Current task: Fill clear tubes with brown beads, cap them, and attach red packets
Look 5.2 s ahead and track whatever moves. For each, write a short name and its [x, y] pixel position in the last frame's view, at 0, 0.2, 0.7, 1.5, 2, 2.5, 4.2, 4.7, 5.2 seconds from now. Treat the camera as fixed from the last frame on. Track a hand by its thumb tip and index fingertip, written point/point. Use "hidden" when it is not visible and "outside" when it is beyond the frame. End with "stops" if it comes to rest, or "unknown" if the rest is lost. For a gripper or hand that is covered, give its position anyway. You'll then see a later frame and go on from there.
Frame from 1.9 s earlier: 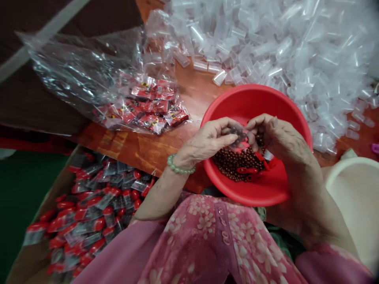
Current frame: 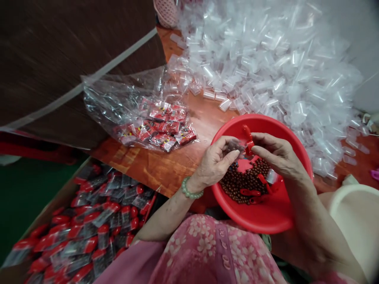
clear plastic tube: [233, 147] [236, 150] [237, 153] [235, 157] [234, 149] [236, 147] [202, 162] hidden hidden
red plastic cap: [249, 142] [251, 138] [246, 142] [243, 145] [233, 135] [229, 132] [206, 150] hidden hidden
clear plastic tube: [272, 176] [272, 176] [272, 176] [272, 176] [272, 176] [272, 176] [272, 176] [272, 174] [266, 165]
left hand: [242, 152]/[240, 145] [244, 154]/[244, 148] [246, 157]/[248, 153] [254, 162]/[252, 165] [247, 143]/[245, 145] [241, 142]/[237, 135] [207, 155]/[204, 139] unknown
right hand: [251, 149]/[245, 138] [252, 147]/[248, 138] [249, 152]/[243, 143] [252, 154]/[234, 131] [237, 164]/[239, 136] [225, 159]/[240, 126] [256, 156]/[254, 132] [274, 175]/[267, 175] unknown

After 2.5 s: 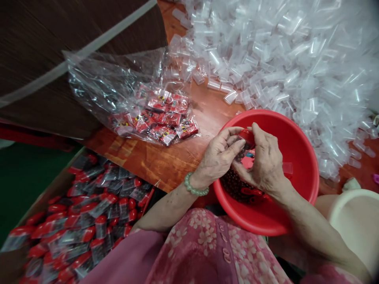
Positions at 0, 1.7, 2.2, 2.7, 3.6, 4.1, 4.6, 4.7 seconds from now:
clear plastic tube: [243, 147] [205, 163] hidden hidden hidden hidden hidden hidden
red plastic cap: [246, 134] [213, 152] hidden hidden hidden hidden hidden hidden
clear plastic tube: [279, 179] [279, 179] [274, 174] [268, 164] [258, 147] [247, 158] [232, 172] [235, 169]
left hand: [249, 142]/[245, 133] [212, 155]/[210, 137] unknown
right hand: [230, 159]/[251, 124] [262, 157]/[262, 130] [277, 176]/[269, 174] unknown

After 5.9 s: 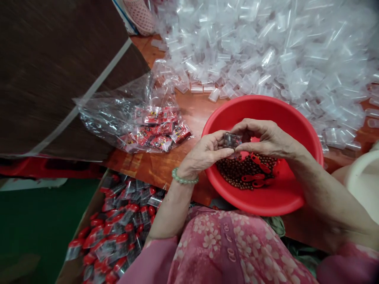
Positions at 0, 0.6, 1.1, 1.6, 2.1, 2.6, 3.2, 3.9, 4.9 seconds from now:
clear plastic tube: [232, 140] [233, 144] [229, 138] [233, 150] [230, 147] [230, 148] [230, 144] [229, 140] [226, 142]
red plastic cap: hidden hidden hidden hidden hidden [258, 156] [254, 153] [237, 158] [244, 152]
left hand: [239, 152]/[240, 140] [241, 158]/[240, 147] [238, 150]/[236, 137] [243, 157]/[241, 147] [237, 157]/[236, 147] [237, 160]/[237, 147] [235, 160]/[239, 138] [238, 153]/[236, 135] [241, 145]/[234, 141]
right hand: [235, 150]/[231, 138] [233, 158]/[244, 143] [241, 154]/[247, 139] [253, 162]/[250, 150] [263, 177]/[260, 169] [262, 168]/[260, 159] [258, 160]/[251, 154] [240, 164]/[245, 154] [250, 156]/[249, 152]

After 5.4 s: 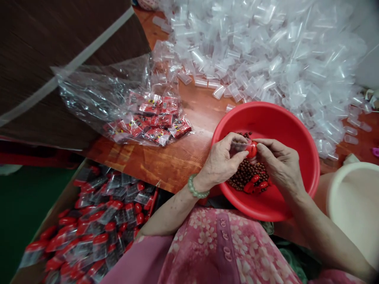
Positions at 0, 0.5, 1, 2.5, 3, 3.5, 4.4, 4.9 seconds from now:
clear plastic tube: [239, 147] [244, 148] [244, 151] [250, 153] [205, 180] hidden hidden hidden
red plastic cap: [252, 149] [273, 136] [253, 140] [252, 139] [203, 165] hidden hidden hidden
left hand: [248, 153]/[247, 145] [250, 157]/[253, 151] [252, 155]/[247, 158] [261, 149]/[254, 154] [212, 175]/[214, 178] [162, 164]/[167, 154] [222, 96]/[219, 78] unknown
right hand: [255, 146]/[252, 142] [270, 140]/[271, 126] [260, 148]/[248, 132] [240, 156]/[252, 128] [232, 189]/[233, 149] [282, 148]/[281, 140] [288, 153]/[278, 152] [283, 165]/[274, 158]

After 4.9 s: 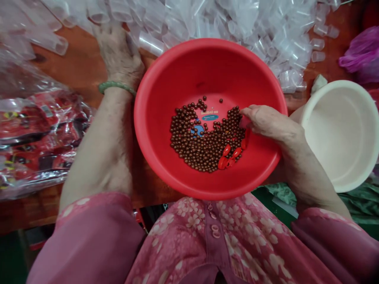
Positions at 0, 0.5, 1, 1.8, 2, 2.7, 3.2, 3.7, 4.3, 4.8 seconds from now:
clear plastic tube: [245, 121] [244, 124] [236, 128] [221, 135] [206, 149] [197, 153] [181, 139] [179, 141] [172, 159] [172, 156]
handful of clear plastic tubes: hidden outside [219, 89] [216, 103] stops
red plastic cap: hidden hidden hidden hidden hidden hidden hidden hidden [231, 145] [234, 115]
right hand: [251, 123]/[241, 118] [246, 123]/[241, 122] [235, 122]/[231, 116] [219, 130]/[225, 131] [207, 146]/[213, 146] [197, 150]/[201, 156] [205, 136]/[202, 131] [208, 145]/[196, 130] [232, 149]/[230, 153] [231, 133]/[238, 131]

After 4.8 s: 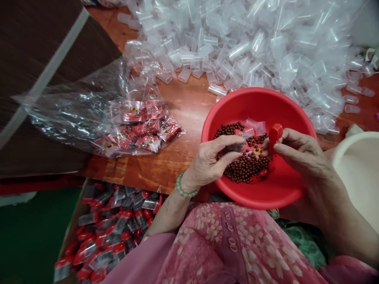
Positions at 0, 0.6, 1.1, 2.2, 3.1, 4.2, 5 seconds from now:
clear plastic tube: [235, 148] [234, 146] [233, 143] [240, 140] [232, 142] [226, 129] [230, 136]
red plastic cap: [275, 134] [251, 153] [255, 135] [250, 118] [249, 124] [260, 134] [244, 124]
left hand: [240, 156]/[244, 141] [241, 156]/[239, 143] [240, 150]/[241, 139] [248, 149]/[247, 141] [241, 144]/[239, 140] [234, 134]/[234, 130] [239, 137]/[239, 134]
right hand: [271, 146]/[275, 147] [261, 144]/[254, 141] [253, 128]/[243, 129] [256, 96]/[251, 96] [256, 105]/[254, 99] [239, 138]/[232, 130] [241, 133]/[233, 110]

